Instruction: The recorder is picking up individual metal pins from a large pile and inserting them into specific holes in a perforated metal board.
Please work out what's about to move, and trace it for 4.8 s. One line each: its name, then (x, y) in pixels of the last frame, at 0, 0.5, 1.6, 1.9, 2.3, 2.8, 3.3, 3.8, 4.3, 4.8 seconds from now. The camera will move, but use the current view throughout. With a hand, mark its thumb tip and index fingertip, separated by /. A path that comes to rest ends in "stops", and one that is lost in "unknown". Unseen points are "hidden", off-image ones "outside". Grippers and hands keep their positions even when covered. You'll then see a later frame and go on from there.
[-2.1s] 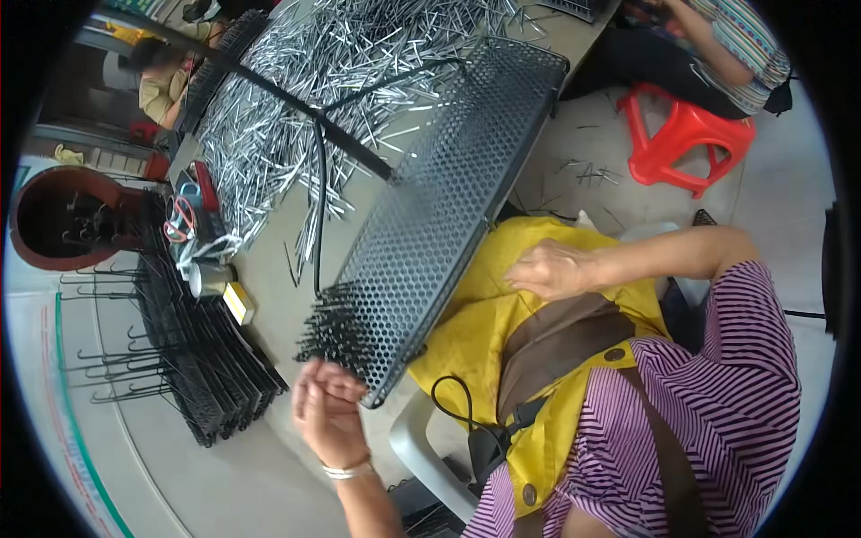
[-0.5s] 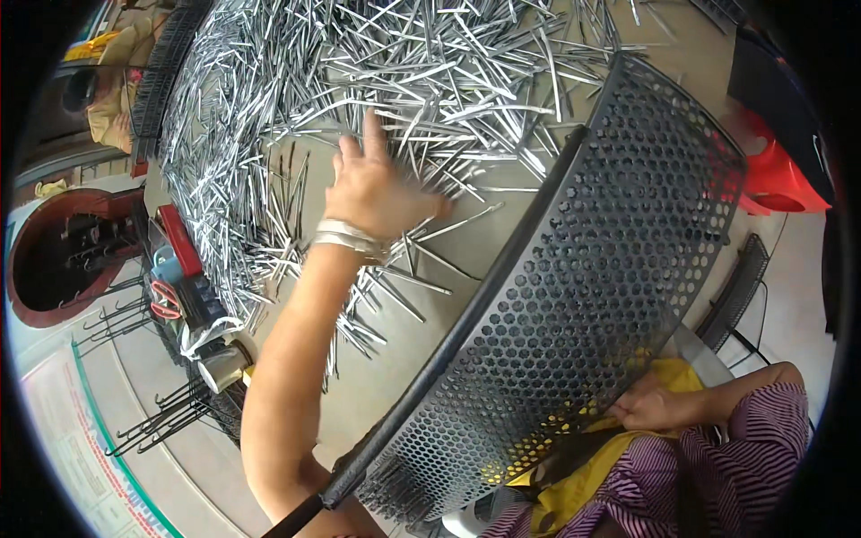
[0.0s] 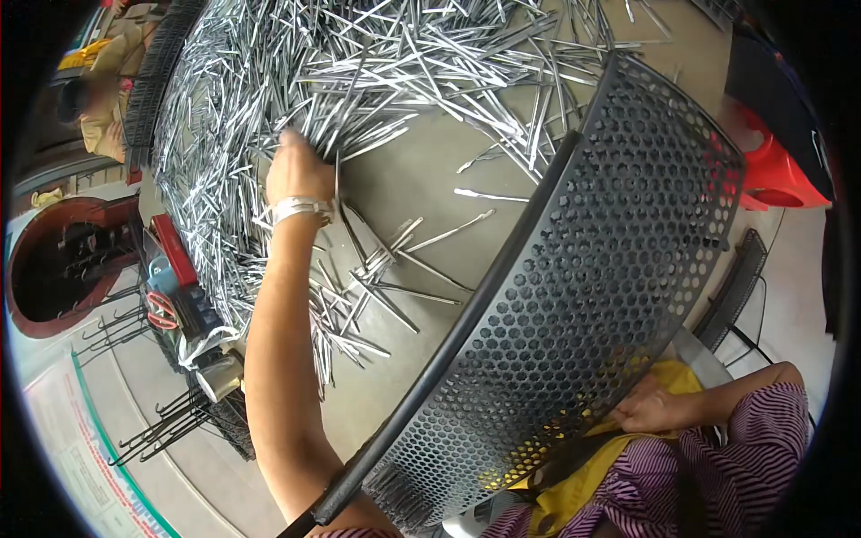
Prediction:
bundle of metal pins: (323, 145) (304, 195) (234, 311) (212, 347) (270, 516) (469, 493) (487, 499) (490, 493) (484, 486) (485, 485)
thin metal pin: hidden hidden hidden hidden hidden hidden hidden (479, 497) (387, 477) (371, 468)
left hand: (313, 162)/(294, 149) (305, 224)/(283, 205) (215, 286)/(219, 292) (187, 326)/(191, 327) (235, 508)/(240, 502) (488, 490)/(477, 485) (513, 496)/(503, 492) (524, 493)/(514, 485) (515, 488)/(500, 479) (517, 489)/(500, 484)
right hand: (606, 409)/(590, 392) (608, 415)/(604, 408) (604, 411)/(612, 405) (603, 402)/(609, 396) (593, 445)/(594, 444) outside (548, 521)/(491, 520) (479, 504)/(462, 492) (374, 474)/(359, 480) (354, 460)/(338, 473)

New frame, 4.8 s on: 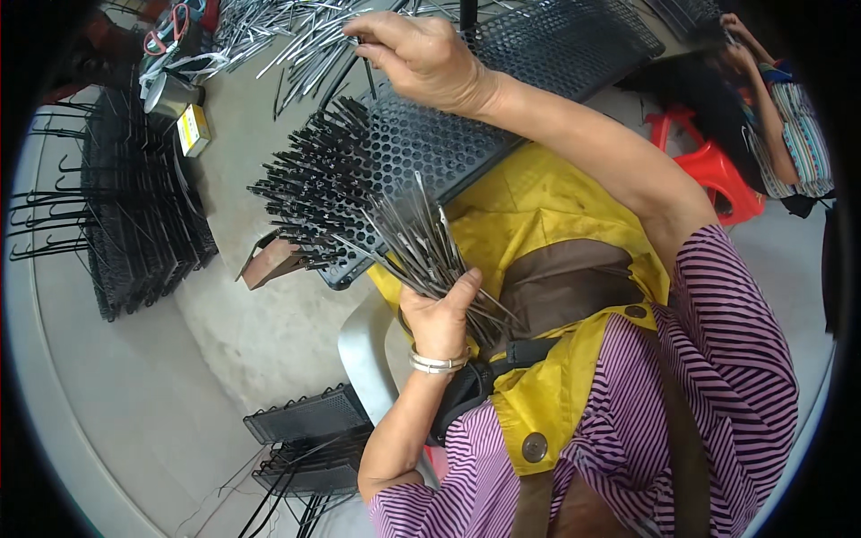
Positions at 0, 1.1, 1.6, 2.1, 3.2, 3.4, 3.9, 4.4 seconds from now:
bundle of metal pins: (430, 262) (456, 207) (435, 262) (438, 266) (436, 265) (438, 268) (436, 269) (427, 258)
thin metal pin: hidden hidden (393, 68) (371, 78) hidden hidden hidden hidden
thin metal pin: hidden hidden hidden hidden (436, 117) (392, 74) (333, 100) hidden
left hand: (475, 273)/(453, 260) (476, 252)/(461, 230) (483, 276)/(464, 258) (492, 281)/(471, 258) (490, 288)/(467, 245) (493, 291)/(470, 250) (490, 294)/(468, 253) (476, 286)/(454, 252)
right hand: (362, 49)/(352, 32) (386, 289)/(364, 265) (395, 62)/(381, 7) (365, 69)/(366, 36) (434, 85)/(428, 93) (401, 45)/(389, 22) (350, 89)/(366, 85) (394, 153)/(399, 154)

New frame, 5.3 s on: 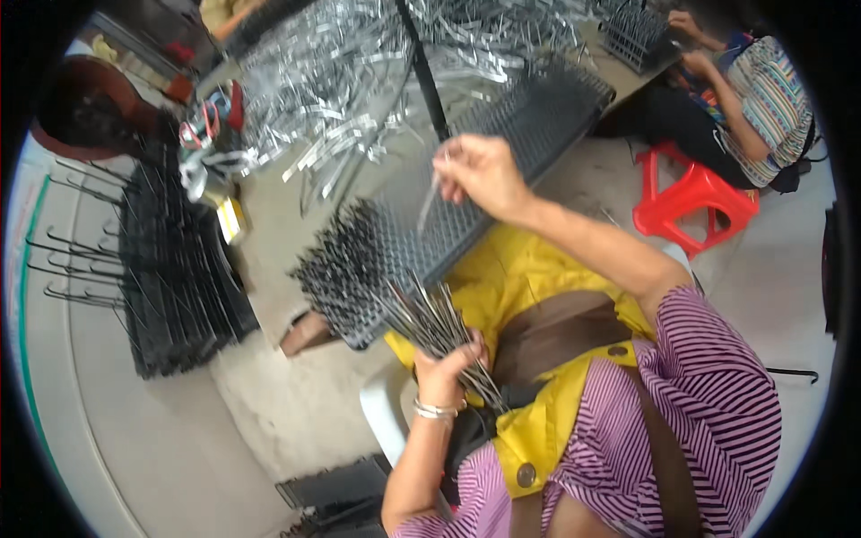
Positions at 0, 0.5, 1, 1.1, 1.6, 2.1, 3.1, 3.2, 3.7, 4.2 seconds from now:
thin metal pin: (430, 196) (382, 206) hidden hidden hidden hidden hidden hidden hidden hidden
few thin metal pins: hidden hidden hidden hidden (428, 259) (384, 203) (350, 227) (351, 224) hidden hidden
left hand: (476, 346)/(460, 318) (482, 357)/(462, 321) (481, 352)/(461, 320) (478, 352)/(459, 319) (484, 355)/(465, 322) (484, 357)/(464, 324) (483, 357)/(464, 325) (484, 357)/(466, 323) (482, 360)/(461, 320) (490, 360)/(476, 335)
right hand: (436, 162)/(435, 163) (379, 186)/(376, 178) (382, 239)/(387, 229) (401, 270)/(396, 261) (417, 238)/(419, 245) (382, 183)/(377, 183) (370, 221)/(366, 219) (378, 217)/(378, 217) (388, 242)/(384, 212) (410, 293)/(410, 291)

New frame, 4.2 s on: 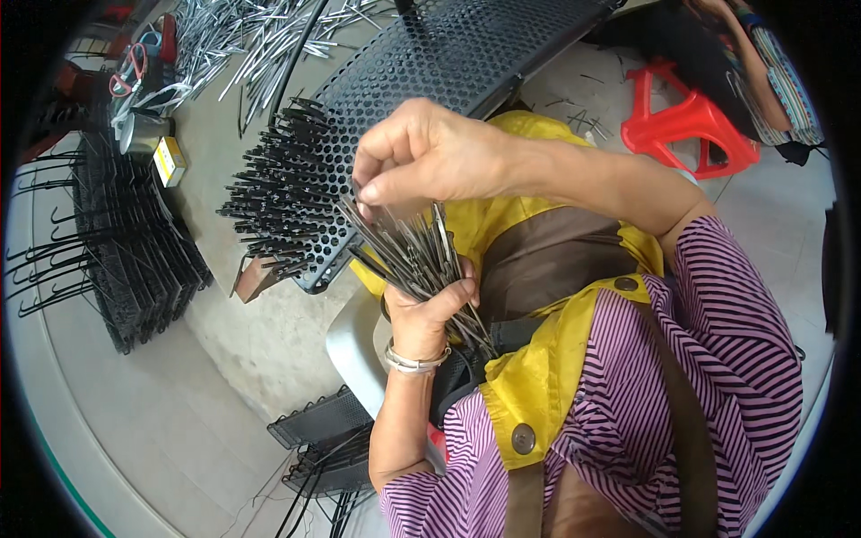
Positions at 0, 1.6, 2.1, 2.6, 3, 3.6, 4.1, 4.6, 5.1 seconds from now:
thin metal pin: (377, 215) (303, 111) (287, 133) hidden hidden hidden hidden hidden hidden
thin metal pin: hidden hidden hidden (386, 228) (385, 154) (309, 114) (302, 108) (292, 103) hidden
left hand: (473, 286)/(455, 255) (477, 278)/(471, 264) (473, 290)/(458, 263) (469, 293)/(443, 245) (472, 292)/(456, 258) (475, 287)/(463, 257) (473, 276)/(467, 258) (473, 274)/(464, 252) (469, 278)/(458, 253)
right hand: (366, 208)/(366, 206) (314, 103)/(287, 84) (329, 130)/(306, 135) (393, 225)/(383, 215) (384, 111)/(381, 104) (321, 119)/(313, 109) (312, 100)/(322, 87) (304, 99)/(311, 91) (372, 191)/(369, 183)

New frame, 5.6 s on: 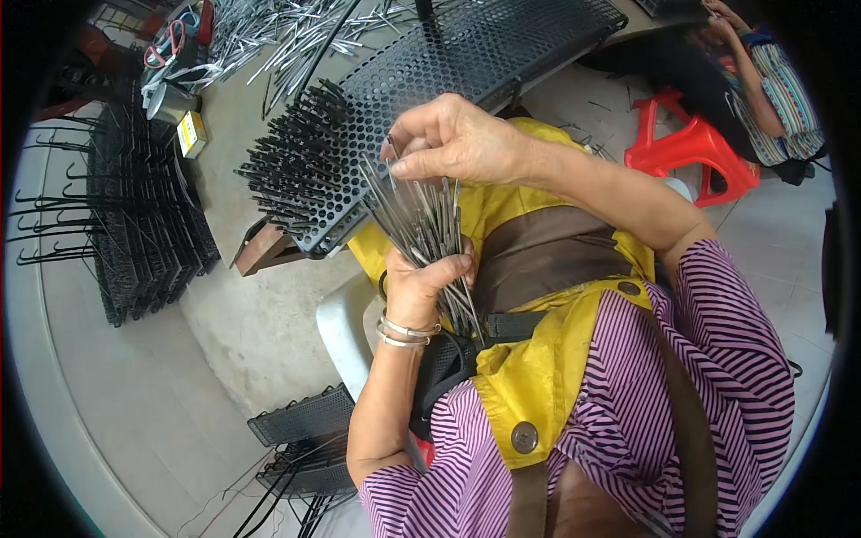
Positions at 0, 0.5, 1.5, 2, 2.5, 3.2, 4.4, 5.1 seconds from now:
few thin metal pins: (401, 182) (410, 121) (306, 114) (300, 122) hidden hidden hidden hidden
thin metal pin: hidden hidden hidden hidden (390, 196) (355, 53) hidden hidden
few thin metal pins: hidden hidden hidden hidden hidden hidden (393, 198) (352, 57)
right hand: (395, 173)/(391, 170) (402, 77)/(401, 90) (309, 117)/(305, 106) (301, 129)/(306, 114) (382, 171)/(380, 169) (346, 26)/(352, 27) (382, 188)/(379, 178) (348, 22)/(356, 30)

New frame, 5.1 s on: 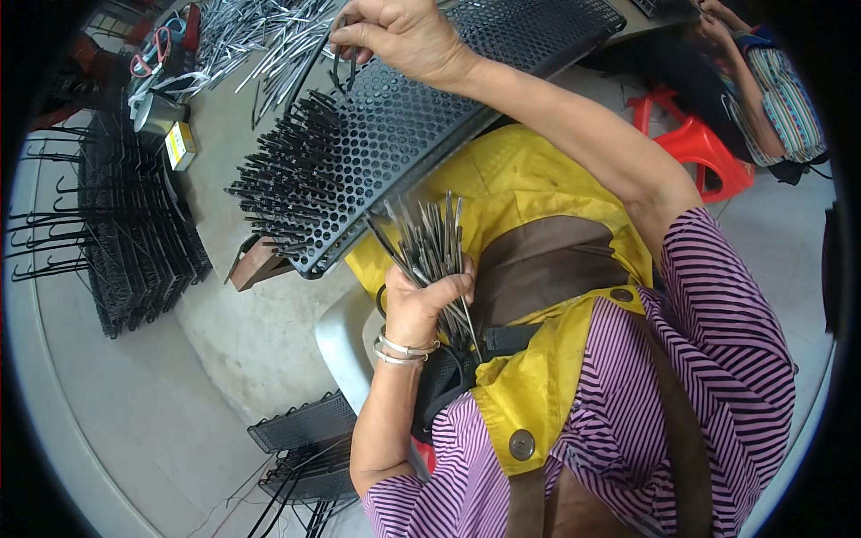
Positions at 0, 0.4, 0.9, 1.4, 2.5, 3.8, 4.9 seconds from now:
few thin metal pins: (343, 67) (342, 85) (303, 87) (296, 91) (295, 89) hidden hidden
few thin metal pins: hidden hidden hidden hidden hidden (402, 217) (366, 79)
right hand: (338, 30)/(346, 38) (322, 70)/(327, 64) (313, 77)/(318, 74) (320, 72)/(315, 73) (291, 80)/(323, 65) (387, 194)/(389, 195) (357, 55)/(356, 52)

